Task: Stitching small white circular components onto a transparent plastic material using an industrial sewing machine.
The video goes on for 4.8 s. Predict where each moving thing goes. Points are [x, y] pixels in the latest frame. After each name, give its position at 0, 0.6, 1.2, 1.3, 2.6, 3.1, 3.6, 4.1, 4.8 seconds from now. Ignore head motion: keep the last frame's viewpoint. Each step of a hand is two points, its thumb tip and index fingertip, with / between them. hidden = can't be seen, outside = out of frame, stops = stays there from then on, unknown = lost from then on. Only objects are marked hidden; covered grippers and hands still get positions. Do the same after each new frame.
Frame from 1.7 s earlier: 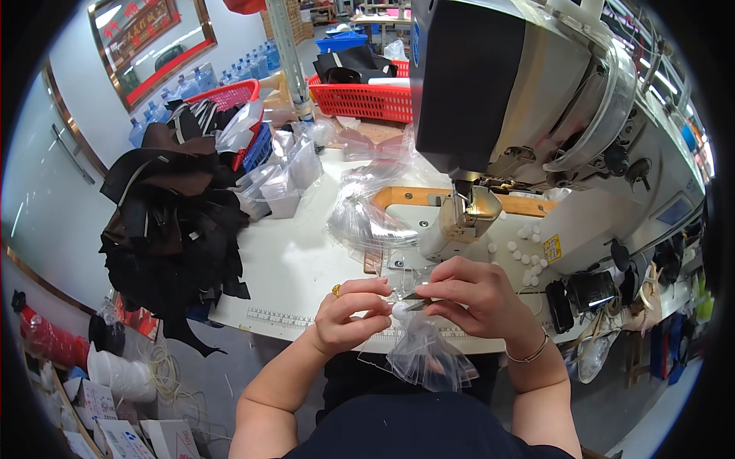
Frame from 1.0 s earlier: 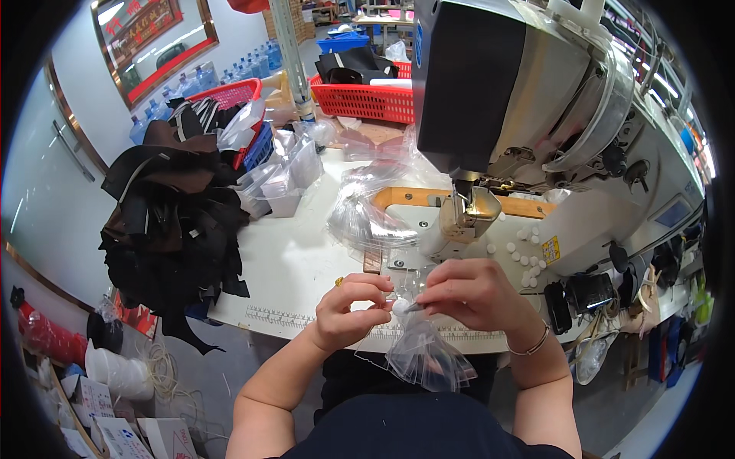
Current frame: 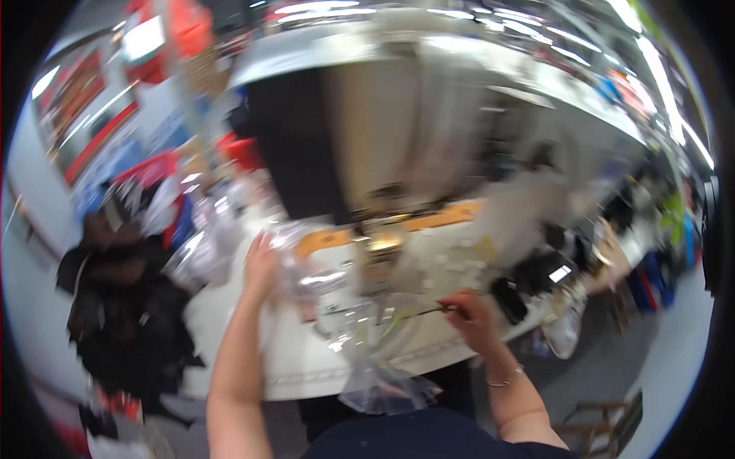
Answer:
small metal thread snips: [439, 309] hidden hidden hidden hidden hidden [461, 321] [456, 320] [489, 304]
small white disc: hidden hidden hidden hidden hidden [446, 266] [433, 294] [430, 307] hidden
left hand: [272, 252]/[263, 234] [283, 330]/[272, 313] [312, 346]/[298, 327] [312, 346]/[298, 328] [305, 351]/[305, 345] [373, 349]/[374, 341] [433, 303]/[431, 296] [425, 316]/[424, 310] [421, 301]/[418, 285]
right hand: [446, 316]/[444, 303] [604, 199]/[619, 172] [589, 219]/[603, 192] [585, 221]/[599, 193] [567, 249]/[572, 242] [452, 271]/[457, 269] [439, 308]/[444, 299] [435, 313]/[436, 304] [476, 289]/[475, 285]

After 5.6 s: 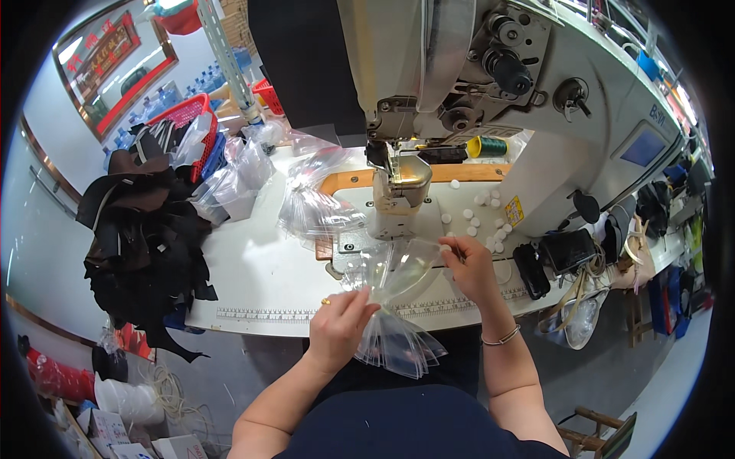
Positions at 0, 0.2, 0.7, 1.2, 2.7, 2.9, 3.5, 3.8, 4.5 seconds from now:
small metal thread snips: hidden hidden hidden [433, 264] [404, 262] [408, 257] [387, 262] [387, 262] [387, 284]
clear plastic piece: [416, 262] [414, 260] [423, 276] [298, 327] [330, 278] [357, 284] [359, 286] [356, 286] [356, 293]
left hand: [376, 309]/[366, 290] [379, 278]/[367, 247] [421, 269]/[427, 257] [299, 342]/[279, 362] [315, 292]/[320, 271] [333, 300]/[343, 278] [351, 292]/[351, 284] [348, 291]/[346, 285] [354, 301]/[346, 294]
right hand: [446, 251]/[443, 245] [442, 250]/[441, 243] [446, 264]/[447, 257] [420, 270]/[417, 268] [376, 270]/[372, 262] [378, 278]/[378, 269] [363, 282]/[362, 280] [367, 281]/[363, 275] [365, 302]/[367, 296]

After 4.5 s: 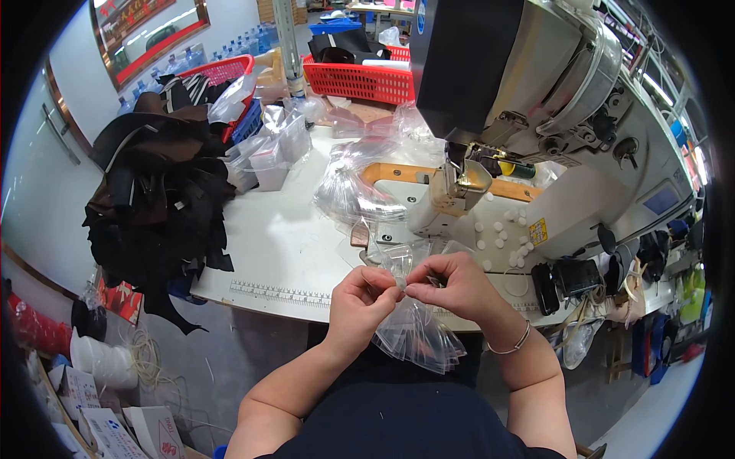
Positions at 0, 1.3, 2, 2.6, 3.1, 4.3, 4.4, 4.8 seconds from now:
small metal thread snips: [434, 279] [442, 273] [456, 271] [461, 270] [431, 274] hidden hidden hidden
clear plastic piece: [401, 283] [403, 276] [408, 272] [408, 274] [399, 279] [441, 244] [451, 230] [448, 207]
left hand: [398, 291]/[390, 283] [393, 280]/[387, 270] [394, 272]/[388, 257] [394, 276]/[383, 261] [390, 281]/[380, 265] [418, 267]/[418, 263] [427, 259]/[426, 255] [422, 220]/[423, 204]
right hand: [410, 293]/[411, 288] [414, 286]/[416, 280] [435, 278]/[433, 273] [439, 277]/[438, 268] [406, 284]/[410, 282] [467, 236]/[469, 233] [478, 231]/[480, 228] [481, 216]/[480, 208]

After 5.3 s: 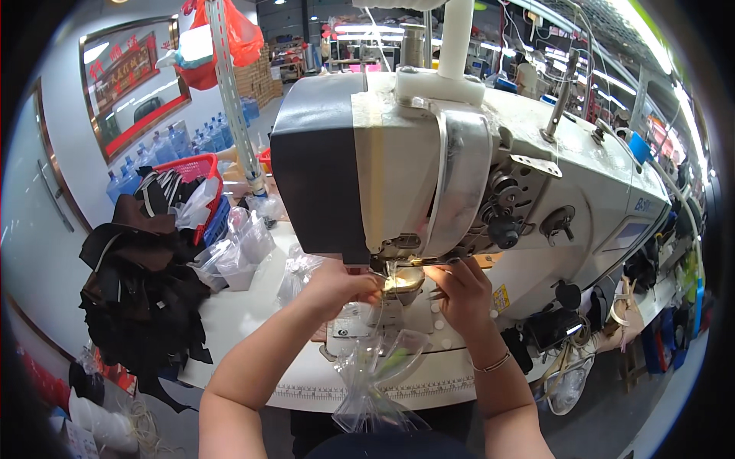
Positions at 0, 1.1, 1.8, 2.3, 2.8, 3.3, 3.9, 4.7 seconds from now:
small metal thread snips: [438, 294] [436, 301] [444, 282] [459, 286] [456, 303] [468, 276] hidden hidden
left hand: [376, 282]/[378, 276] [380, 274]/[387, 259] [373, 277]/[377, 262] [372, 275]/[375, 268] [375, 280]/[374, 275] [373, 280]/[372, 281] [379, 284]/[373, 291] [386, 276]/[392, 264]
right hand: [445, 281]/[429, 268] [444, 286]/[437, 277] [448, 276]/[446, 274] [437, 273]/[450, 275] [438, 294]/[442, 301] [450, 292]/[446, 282] [467, 230]/[470, 236] [425, 306]/[415, 295]

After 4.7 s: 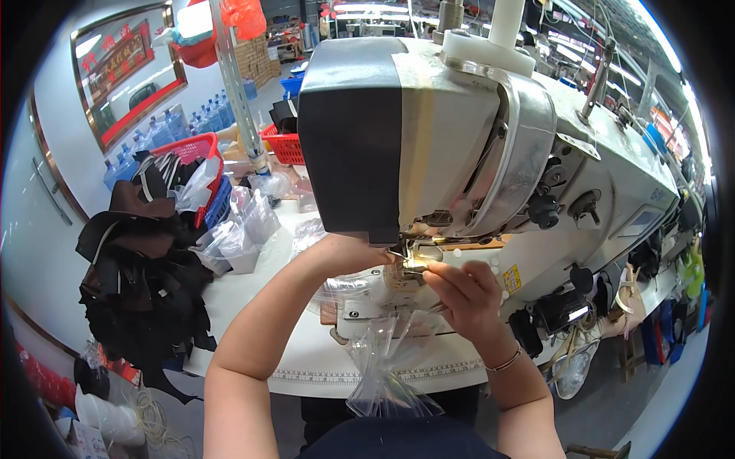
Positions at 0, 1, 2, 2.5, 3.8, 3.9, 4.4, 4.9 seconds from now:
small metal thread snips: hidden [455, 266] [449, 302] [466, 272] [455, 290] [456, 285] [463, 288] [477, 264]
left hand: [403, 256]/[408, 243] [393, 256]/[395, 260] [397, 264]/[392, 277] [392, 263]/[393, 231] [388, 263]/[386, 254] [390, 262]/[386, 254] [387, 246]/[390, 249] [386, 256]/[386, 260]
right hand: [443, 287]/[434, 275] [457, 261]/[438, 247] [445, 281]/[441, 276] [459, 256]/[444, 251] [454, 273]/[444, 263] [456, 267]/[440, 258] [437, 271]/[449, 264] [451, 264]/[460, 260]

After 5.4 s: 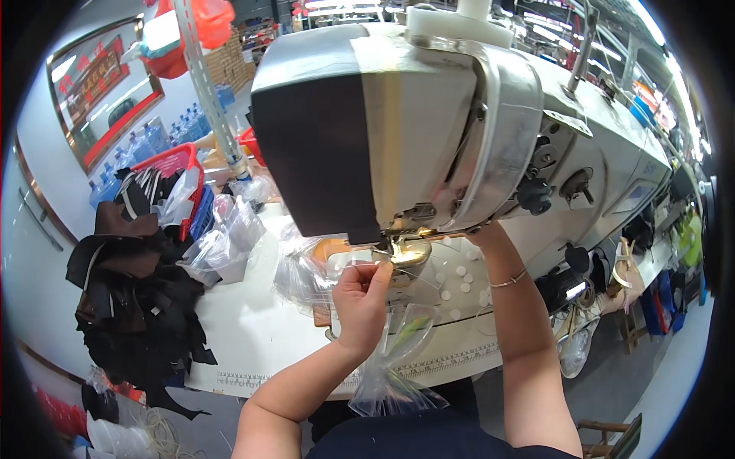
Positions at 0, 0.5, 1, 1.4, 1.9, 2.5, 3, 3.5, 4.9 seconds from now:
small metal thread snips: hidden hidden hidden [297, 310] [327, 313] [371, 316] [363, 319] [356, 319] [355, 329]
clear plastic piece: [400, 266] [390, 262] [298, 254] [283, 315] [309, 309] [325, 313] [328, 319] [324, 316] [276, 337]
small white disc: hidden hidden [297, 249] [302, 274] [310, 312] [326, 315] [330, 321] [322, 318] hidden
left hand: [386, 267]/[383, 271] [387, 259]/[387, 260] [291, 256]/[285, 256] [285, 325]/[263, 301] [308, 320]/[295, 297] [319, 322]/[307, 301] [319, 324]/[309, 308] [318, 324]/[307, 312] [288, 341]/[291, 348]
right hand: [446, 216]/[445, 191] [471, 214]/[472, 205] [455, 312]/[451, 294] [311, 326]/[306, 302] [331, 320]/[328, 303] [335, 331]/[344, 286] [333, 335]/[334, 312] [332, 331]/[332, 302] [355, 336]/[356, 323]

